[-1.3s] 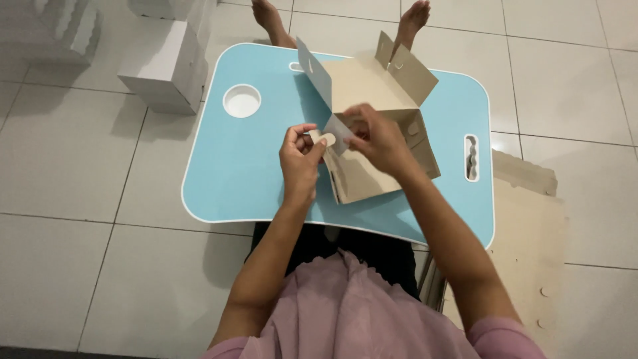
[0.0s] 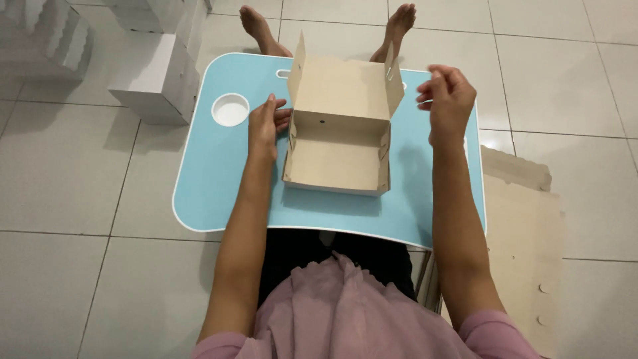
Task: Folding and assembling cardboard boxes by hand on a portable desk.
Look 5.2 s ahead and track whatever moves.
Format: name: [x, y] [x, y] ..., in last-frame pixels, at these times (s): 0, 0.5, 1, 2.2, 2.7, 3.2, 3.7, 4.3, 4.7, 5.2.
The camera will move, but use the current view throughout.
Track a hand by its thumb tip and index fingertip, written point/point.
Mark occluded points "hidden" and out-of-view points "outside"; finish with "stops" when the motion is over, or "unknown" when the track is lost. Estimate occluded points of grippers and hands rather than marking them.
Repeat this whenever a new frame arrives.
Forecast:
folding cardboard box with lid: [341, 120] [344, 116] [353, 102] [352, 95] [338, 98] [324, 117] [321, 120] stops
left hand: [271, 96]/[286, 103] [309, 90]/[303, 94] [314, 85]/[310, 88] [410, 21]/[412, 16] [384, 35]/[398, 12] [384, 88]/[388, 66] [379, 93]/[385, 69] [379, 100]/[384, 76] [374, 99]/[384, 79] [377, 102]/[379, 79]
right hand: [437, 74]/[428, 69] [396, 81]/[395, 87] [388, 84]/[421, 57] [375, 96]/[422, 51] [382, 105]/[402, 75] [414, 90]/[405, 85] [408, 93]/[401, 90] [389, 97]/[391, 92] [382, 94]/[384, 98] [382, 95]/[384, 100]

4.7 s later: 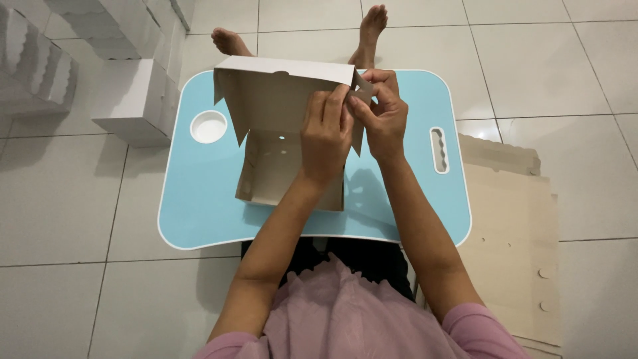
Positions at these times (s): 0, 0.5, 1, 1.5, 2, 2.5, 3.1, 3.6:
folding cardboard box with lid: [291, 130] [288, 129] [286, 129] [284, 131] [277, 133] [276, 132] [275, 133] [283, 125]
left hand: [342, 103]/[347, 83] [345, 105]/[343, 83] [339, 109]/[335, 86] [343, 111]/[340, 99] [332, 104]/[329, 104] [332, 106]/[333, 94] [334, 111]/[338, 98] [341, 129]/[344, 96]
right hand: [349, 98]/[352, 101] [349, 98]/[353, 103] [348, 100]/[348, 104] [345, 102]/[348, 110] [353, 101]/[345, 104] [352, 100]/[351, 108] [346, 105]/[348, 111] [338, 105]/[360, 78]

